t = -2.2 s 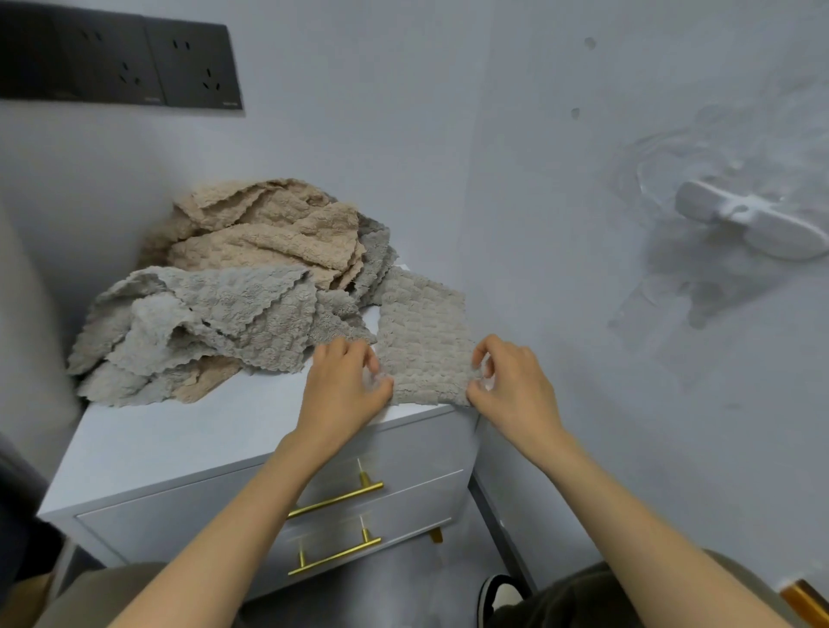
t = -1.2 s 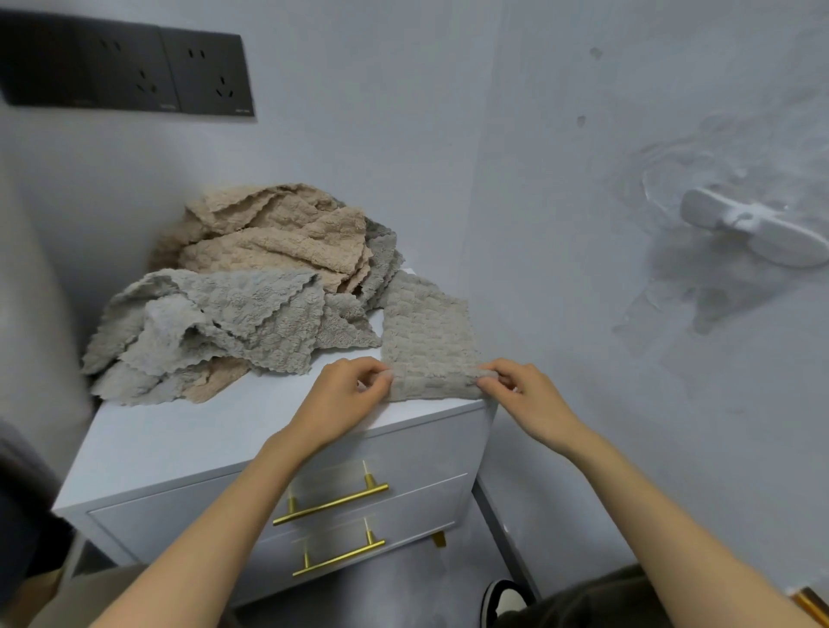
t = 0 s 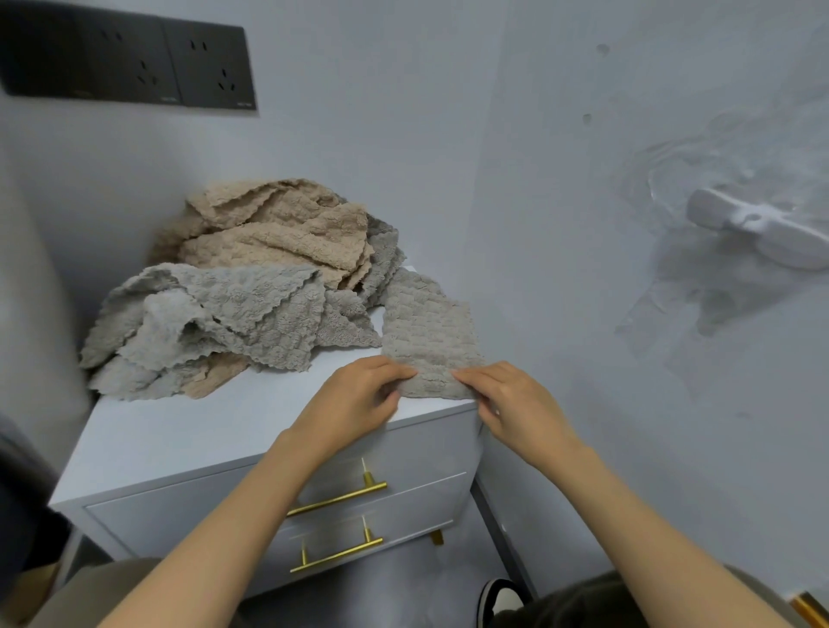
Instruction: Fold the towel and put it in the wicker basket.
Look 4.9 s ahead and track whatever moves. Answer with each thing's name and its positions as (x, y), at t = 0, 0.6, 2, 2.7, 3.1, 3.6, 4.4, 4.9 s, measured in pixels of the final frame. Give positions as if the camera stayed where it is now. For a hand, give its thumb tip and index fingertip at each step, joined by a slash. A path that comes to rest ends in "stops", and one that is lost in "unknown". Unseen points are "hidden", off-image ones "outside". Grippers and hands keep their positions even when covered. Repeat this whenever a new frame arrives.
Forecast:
gray textured towel: (430, 347) (433, 358) (431, 357) (432, 367) (425, 367) (432, 374) (427, 380) (439, 369)
left hand: (397, 390)/(416, 367) (391, 365)/(392, 375) (396, 364)/(401, 360) (392, 359)/(399, 356) (388, 391)/(406, 354) (392, 370)/(398, 361) (384, 366)/(363, 386) (394, 354)/(387, 368)
right hand: (481, 403)/(455, 376) (480, 374)/(476, 373) (480, 372)/(466, 360) (475, 361)/(466, 350) (470, 392)/(450, 359) (477, 378)/(461, 363) (466, 371)/(492, 375) (484, 342)/(487, 348)

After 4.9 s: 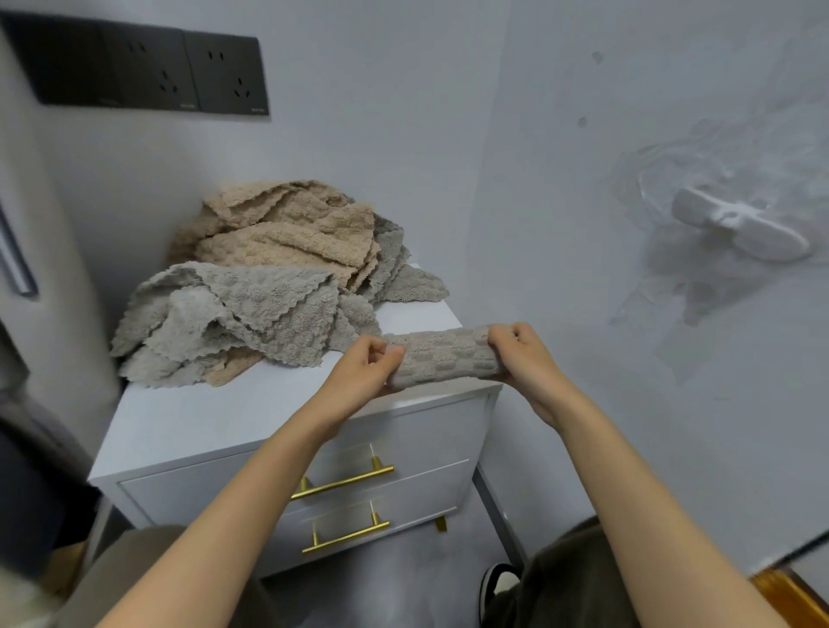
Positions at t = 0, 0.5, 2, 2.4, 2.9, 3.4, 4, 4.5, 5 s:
gray textured towel: (443, 356) (538, 394) outside outside outside outside outside outside hidden
left hand: (401, 344)/(394, 357) (477, 333)/(469, 334) outside outside outside outside (828, 600)/outside (510, 384)/(541, 366) (272, 355)/(279, 329)
right hand: (485, 333)/(488, 339) (587, 405)/(589, 392) outside outside outside outside outside (672, 465)/(632, 422) (395, 350)/(389, 335)

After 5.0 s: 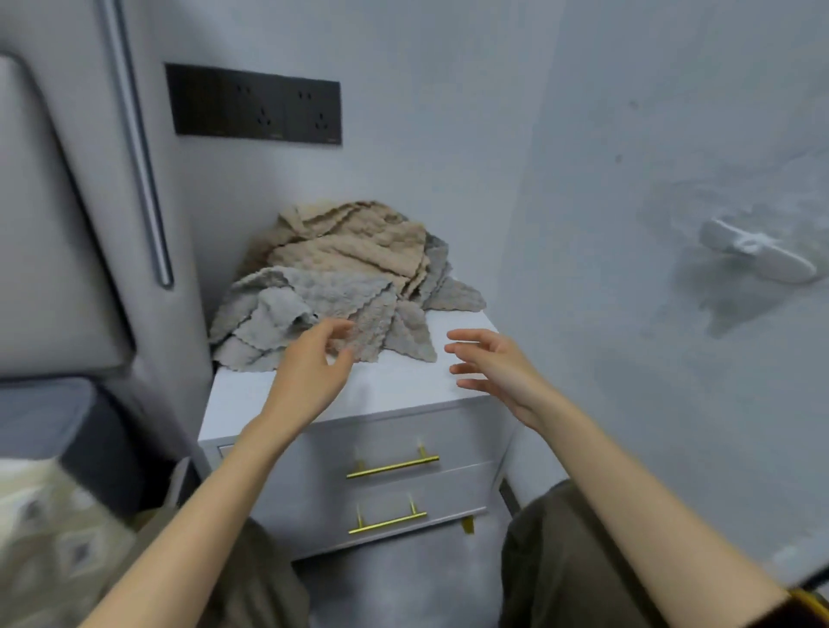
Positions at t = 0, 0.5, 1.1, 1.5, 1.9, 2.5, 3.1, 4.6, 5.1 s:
gray textured towel: (399, 329) (403, 325) (452, 321) (489, 370) (515, 363) (491, 358) (446, 353) (438, 363) (437, 365)
left hand: (351, 346)/(355, 325) (373, 352)/(388, 321) (397, 341)/(385, 289) (394, 369)/(370, 315) (463, 380)/(476, 335) (433, 307)/(435, 327) (369, 289)/(379, 305) (378, 367)/(377, 350) (402, 325)/(401, 306)
right hand: (453, 347)/(446, 335) (411, 353)/(408, 348) (518, 299)/(513, 292) (551, 312)/(545, 306) (541, 300)/(537, 297) (552, 331)/(548, 317) (524, 279)/(524, 280) (546, 380)/(521, 379) (512, 357)/(523, 370)

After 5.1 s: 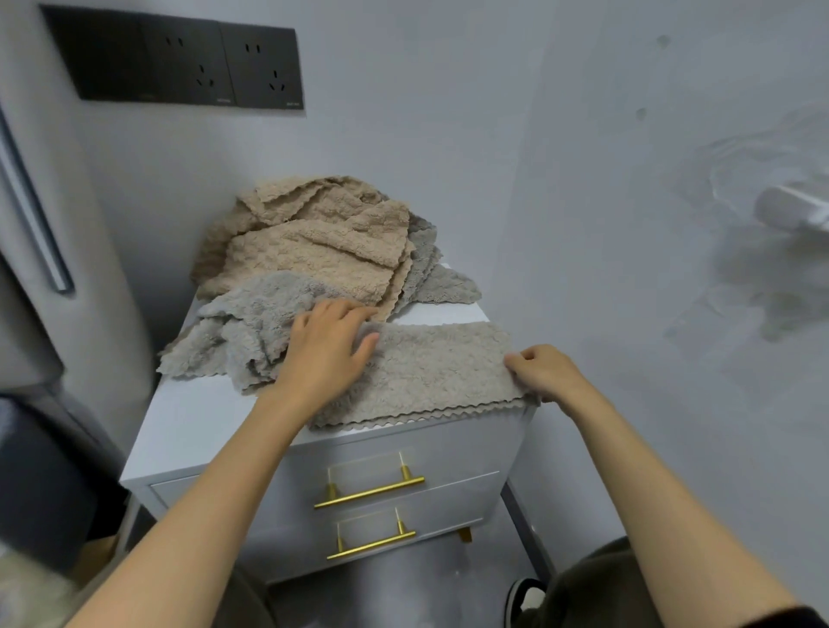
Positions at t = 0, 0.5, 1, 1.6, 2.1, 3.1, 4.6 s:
gray textured towel: (421, 373) (426, 377) (431, 378) (458, 348) (453, 354) (463, 348) (480, 347)
left hand: (376, 328)/(376, 304) (378, 336)/(363, 327) (387, 332)/(363, 326) (422, 364)/(403, 361) (417, 366)/(396, 330) (429, 418)/(430, 383) (444, 388)/(451, 374)
right hand: (511, 361)/(523, 377) (504, 366)/(519, 368) (520, 363)/(529, 370) (501, 279)/(512, 260) (473, 317)/(463, 298) (504, 394)/(499, 405) (528, 413)/(505, 388)

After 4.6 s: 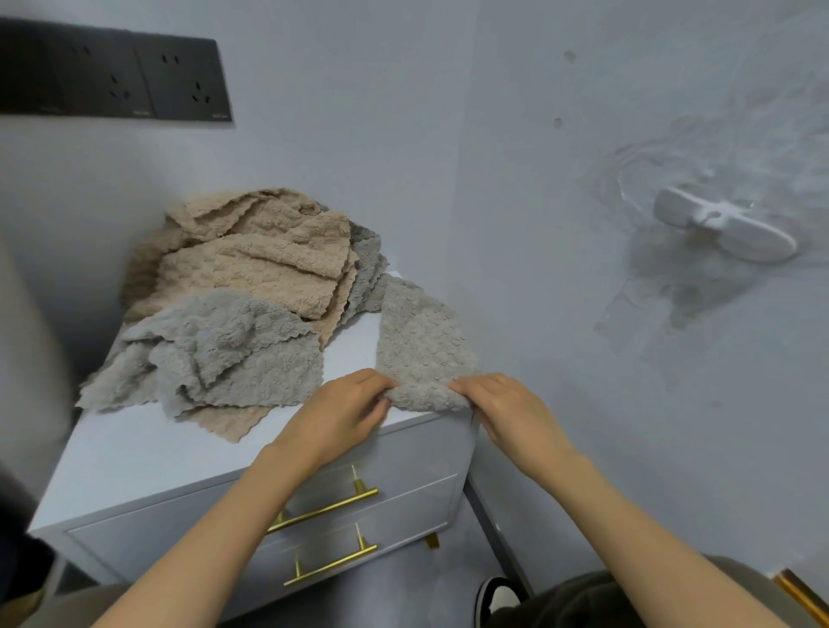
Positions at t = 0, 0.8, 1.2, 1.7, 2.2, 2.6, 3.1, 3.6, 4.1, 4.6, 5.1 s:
gray textured towel: (425, 352) (415, 363) (412, 360) (412, 361) (415, 358) (415, 356) (411, 353) (412, 355) (404, 376) (405, 377) (394, 374)
left hand: (391, 396)/(398, 381) (376, 374)/(366, 388) (384, 380)/(392, 368) (385, 401)/(395, 373) (374, 371)/(370, 383) (372, 356)/(361, 363) (389, 389)/(400, 370) (379, 374)/(394, 348) (368, 367)/(343, 387) (365, 368)/(376, 364) (370, 391)/(376, 358)
right hand: (475, 413)/(452, 391) (465, 375)/(469, 374) (463, 388)/(434, 380) (462, 400)/(435, 386) (470, 374)/(464, 377) (466, 359)/(473, 358) (446, 387)/(425, 368) (459, 378)/(438, 348) (448, 365)/(445, 368) (444, 362)/(431, 350) (429, 393)/(417, 361)

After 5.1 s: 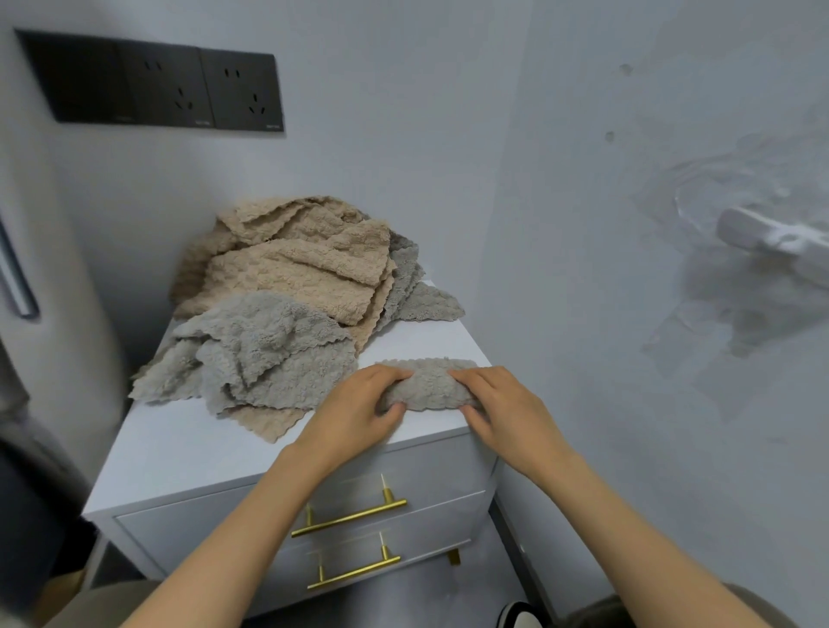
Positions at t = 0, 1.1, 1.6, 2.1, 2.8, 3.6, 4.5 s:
gray textured towel: (429, 385) (430, 392) (467, 398) (625, 485) outside outside outside
left hand: (404, 400)/(411, 368) (416, 396)/(389, 393) (439, 366)/(432, 362) (585, 396)/(550, 385) outside outside outside
right hand: (463, 406)/(452, 374) (456, 385)/(467, 395) (493, 379)/(496, 389) (602, 474)/(594, 412) outside outside outside

